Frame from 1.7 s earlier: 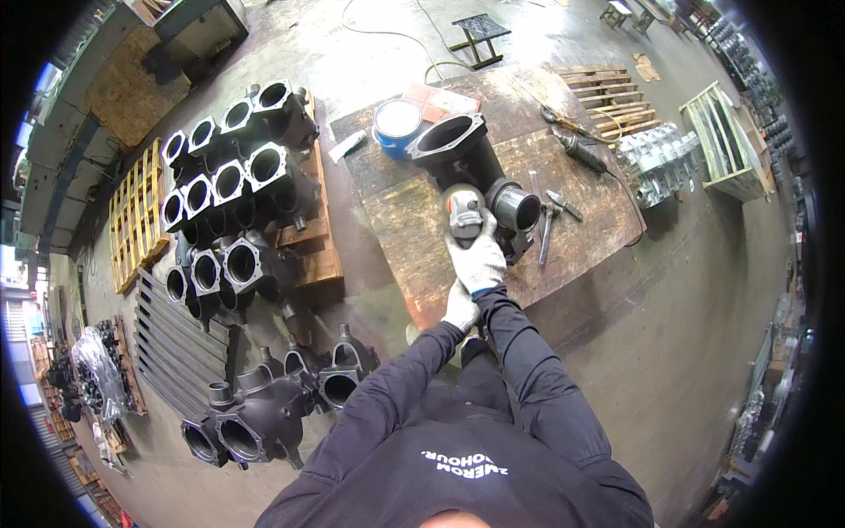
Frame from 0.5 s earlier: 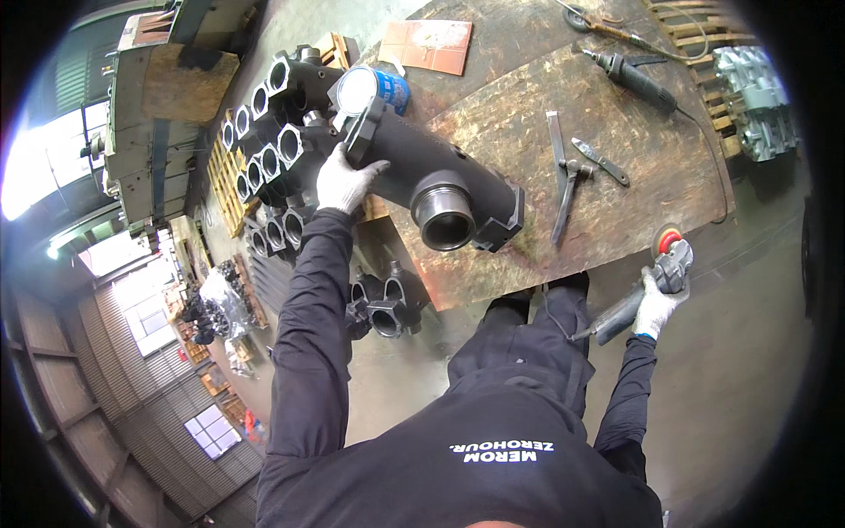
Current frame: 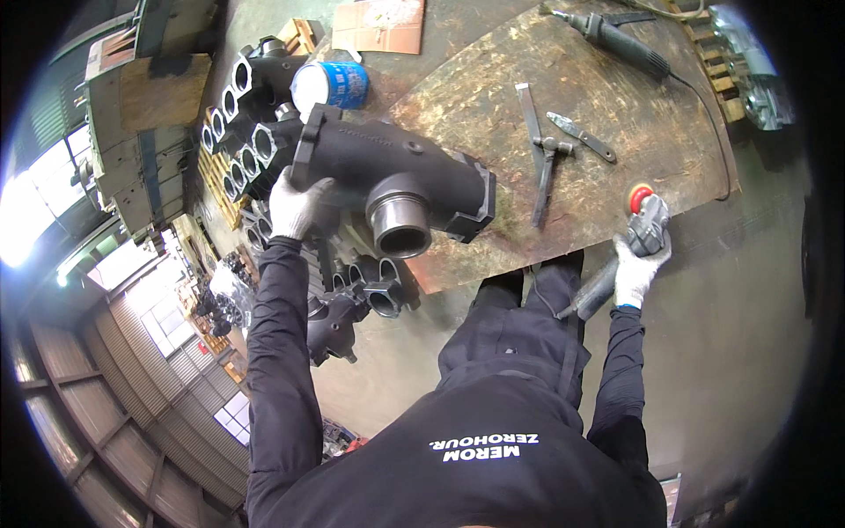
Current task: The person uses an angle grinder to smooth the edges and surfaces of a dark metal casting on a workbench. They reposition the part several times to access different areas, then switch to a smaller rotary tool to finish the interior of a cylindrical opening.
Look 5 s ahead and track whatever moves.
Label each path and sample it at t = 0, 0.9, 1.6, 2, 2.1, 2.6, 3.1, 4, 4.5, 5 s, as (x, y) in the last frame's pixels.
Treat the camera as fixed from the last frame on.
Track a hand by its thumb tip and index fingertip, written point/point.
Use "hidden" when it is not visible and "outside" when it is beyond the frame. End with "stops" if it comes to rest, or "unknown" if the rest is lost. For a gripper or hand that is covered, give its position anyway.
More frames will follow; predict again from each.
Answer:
angle grinder with red disc: (631, 248) (646, 151) (640, 141) (641, 144) (643, 144) (654, 161) stops
dark straight rotary die grinder: (623, 45) (623, 45) (623, 45) (623, 45) (623, 45) (623, 45) (618, 43) (727, 280) (507, 317) (461, 223)
left hand: (328, 179)/(309, 168) (324, 194)/(302, 178) (331, 196)/(304, 178) (338, 182)/(301, 169) (340, 179)/(299, 165) (336, 167)/(299, 152) (310, 164)/(300, 159) (542, 300)/(532, 277) (495, 285)/(508, 273) (448, 190)/(473, 186)
right hand: (618, 237)/(663, 230) (633, 168)/(658, 140) (639, 159)/(636, 132) (640, 161)/(631, 133) (644, 164)/(635, 132) (600, 212)/(615, 186) (647, 85)/(659, 66) (735, 337)/(737, 304) (520, 382)/(521, 328) (440, 296)/(436, 238)

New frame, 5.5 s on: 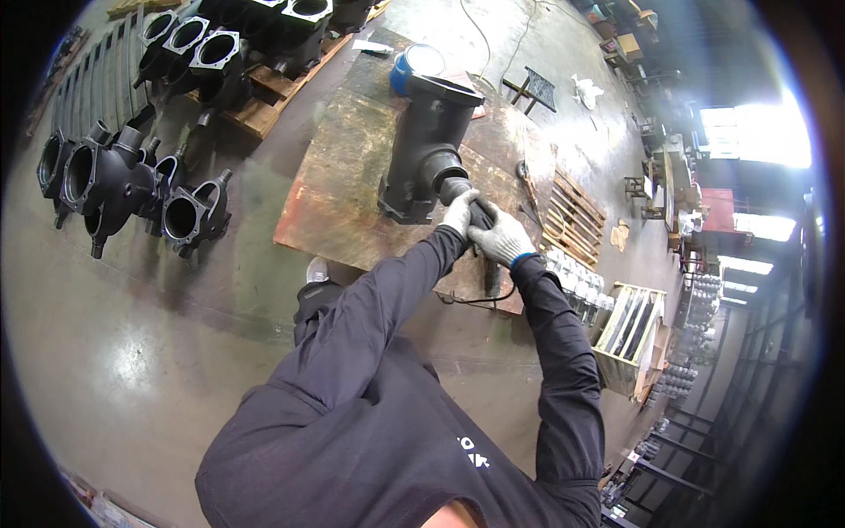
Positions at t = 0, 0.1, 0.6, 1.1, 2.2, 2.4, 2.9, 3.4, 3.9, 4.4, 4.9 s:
dark straight rotary die grinder: (473, 209) (482, 222) (471, 204) (475, 210) (467, 211) (472, 220) (478, 231) (471, 210) (479, 239) (469, 225) (464, 220)
left hand: (474, 191)/(487, 207) (482, 203)/(489, 213) (471, 186)/(484, 200) (482, 194)/(495, 216) (469, 187)/(477, 199) (473, 199)/(478, 211) (480, 210)/(481, 218) (472, 187)/(474, 200) (482, 218)/(483, 227) (472, 202)/(469, 210) (461, 198)/(465, 206)
right hand: (469, 230)/(482, 201) (480, 246)/(493, 214) (466, 224)/(478, 196) (471, 231)/(484, 202) (463, 230)/(477, 203) (466, 242)/(480, 209) (471, 255)/(488, 222) (465, 231)/(478, 201) (472, 263)/(491, 230) (462, 242)/(480, 214) (459, 235)/(476, 207)

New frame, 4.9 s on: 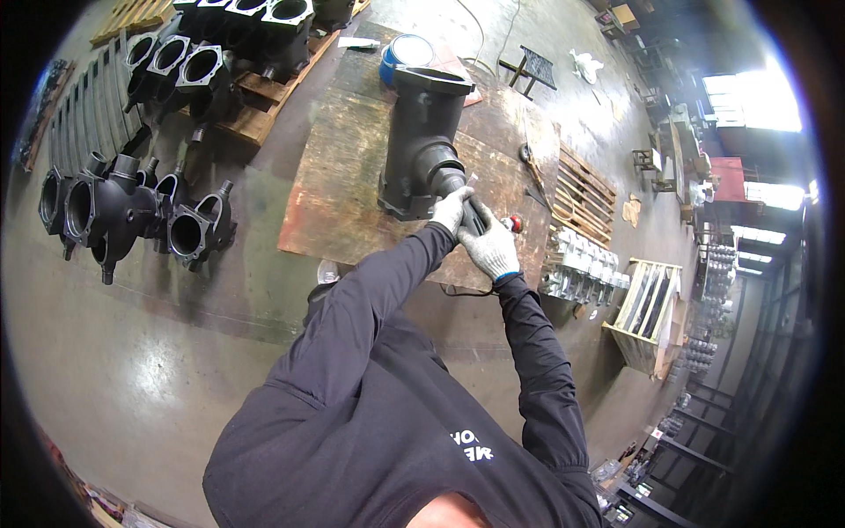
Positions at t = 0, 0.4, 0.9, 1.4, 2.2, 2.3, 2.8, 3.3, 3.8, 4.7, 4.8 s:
dark straight rotary die grinder: (466, 211) (482, 233) (465, 210) (474, 223) (472, 220) (469, 213) (470, 213) (483, 230) (468, 206) (488, 234) (487, 232)
left hand: (462, 189)/(467, 196) (483, 211)/(485, 217) (466, 189)/(472, 199) (474, 198)/(480, 206) (473, 196)/(482, 209) (468, 189)/(479, 203) (474, 189)/(482, 201) (488, 208)/(491, 215) (468, 185)/(478, 196) (490, 207)/(493, 214) (489, 207)/(492, 213)
right hand: (459, 230)/(476, 200) (472, 256)/(491, 224) (457, 227)/(476, 199) (466, 243)/(485, 215) (464, 238)/(483, 212) (458, 228)/(478, 203) (461, 229)/(481, 201) (476, 253)/(496, 223) (457, 220)/(479, 195) (479, 253)/(500, 223) (477, 252)/(498, 221)

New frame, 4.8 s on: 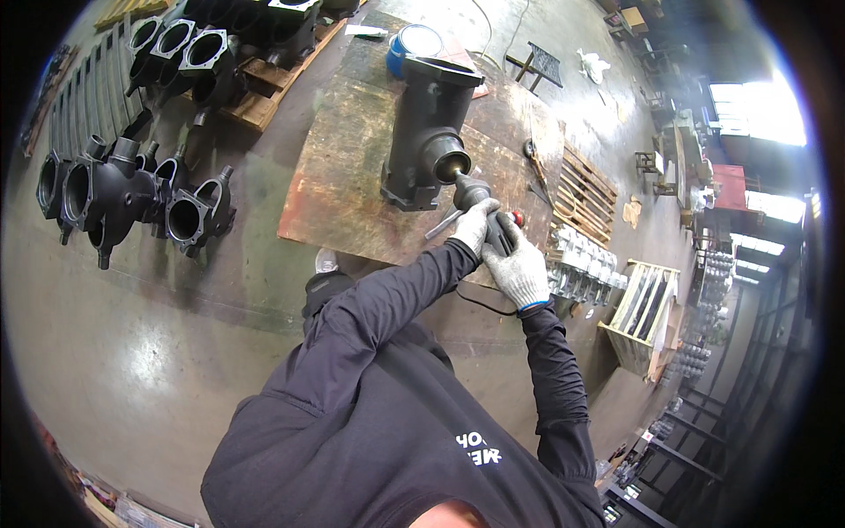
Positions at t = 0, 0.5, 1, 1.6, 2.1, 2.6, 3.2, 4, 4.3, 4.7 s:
dark straight rotary die grinder: (491, 226) (471, 194) (488, 213) (489, 218) (474, 193) (492, 214) (480, 199) (490, 215) (496, 225) (476, 195)
left hand: (494, 201)/(497, 207) (472, 174)/(477, 183) (489, 190)/(494, 197) (489, 194)/(492, 201) (470, 172)/(478, 180) (492, 192)/(497, 199) (479, 177)/(491, 188) (488, 193)/(492, 200) (495, 202)/(500, 210) (476, 174)/(486, 184)
right hand: (482, 245)/(503, 215) (463, 209)/(482, 184) (481, 233)/(500, 204) (483, 238)/(501, 210) (468, 211)/(483, 185) (489, 235)/(504, 206) (473, 216)/(488, 192) (488, 237)/(500, 206) (491, 247)/(505, 216) (471, 214)/(485, 189)

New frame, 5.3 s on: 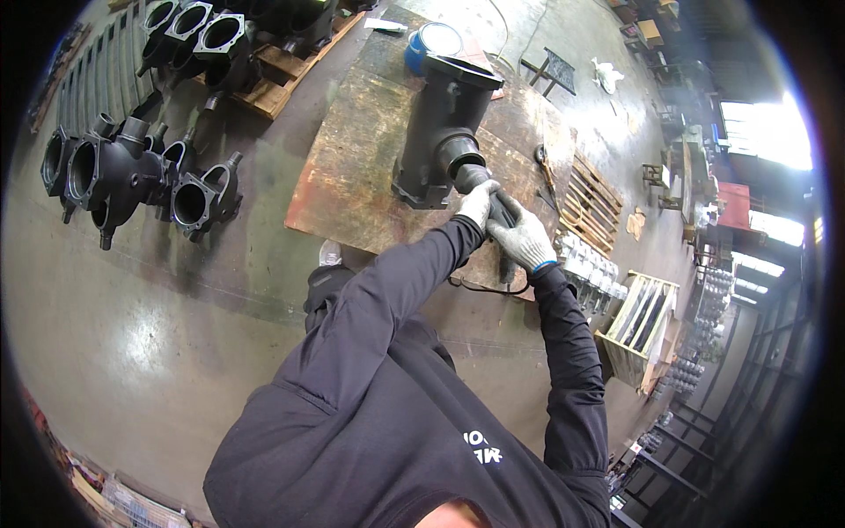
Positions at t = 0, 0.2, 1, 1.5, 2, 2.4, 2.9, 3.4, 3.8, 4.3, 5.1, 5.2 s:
dark straight rotary die grinder: (492, 205) (504, 221) (486, 200) (492, 212) (497, 223) (481, 203) (495, 221) (489, 211) (480, 198) (502, 221) (494, 232) (488, 233)
left hand: (493, 182)/(499, 193) (500, 199)/(502, 206) (487, 177)/(489, 187) (492, 188)/(495, 197) (499, 200)/(500, 208) (483, 183)/(478, 192) (496, 199)/(497, 206) (489, 189)/(492, 198) (485, 177)/(490, 189) (502, 200)/(507, 208) (497, 214)/(497, 218) (495, 213)/(494, 218)
right hand: (487, 224)/(500, 196) (500, 242)/(514, 212) (482, 219)/(496, 193) (489, 236)/(503, 205) (492, 245)/(508, 216) (475, 220)/(491, 195) (489, 243)/(507, 215) (483, 228)/(501, 204) (475, 211)/(491, 191) (497, 241)/(514, 216) (488, 252)/(507, 230) (483, 253)/(505, 231)

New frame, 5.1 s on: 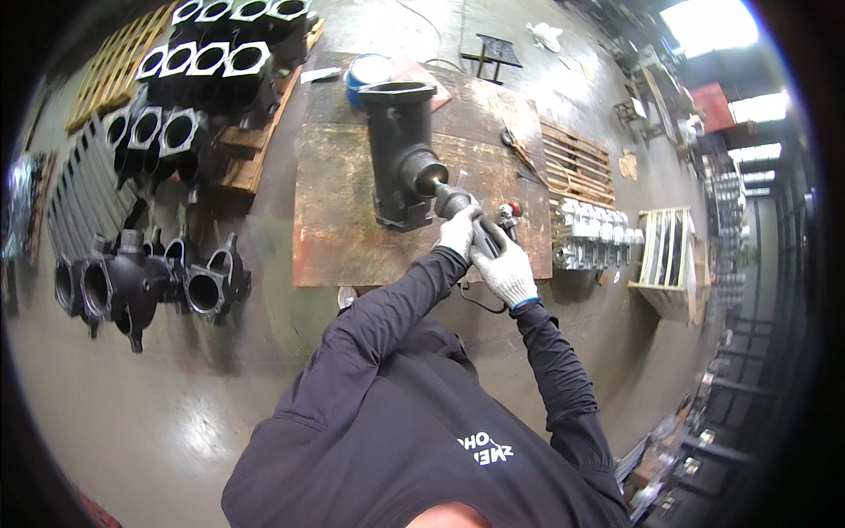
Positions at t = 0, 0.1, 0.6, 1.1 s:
dark straight rotary die grinder: (477, 228) (472, 231) (511, 251) (569, 260)
left hand: (476, 211)/(478, 214) (474, 210)/(475, 215) (527, 255)/(512, 253) (448, 254)/(434, 256)
right hand: (473, 250)/(485, 222) (469, 252)/(484, 224) (505, 295)/(525, 265) (569, 284)/(580, 266)

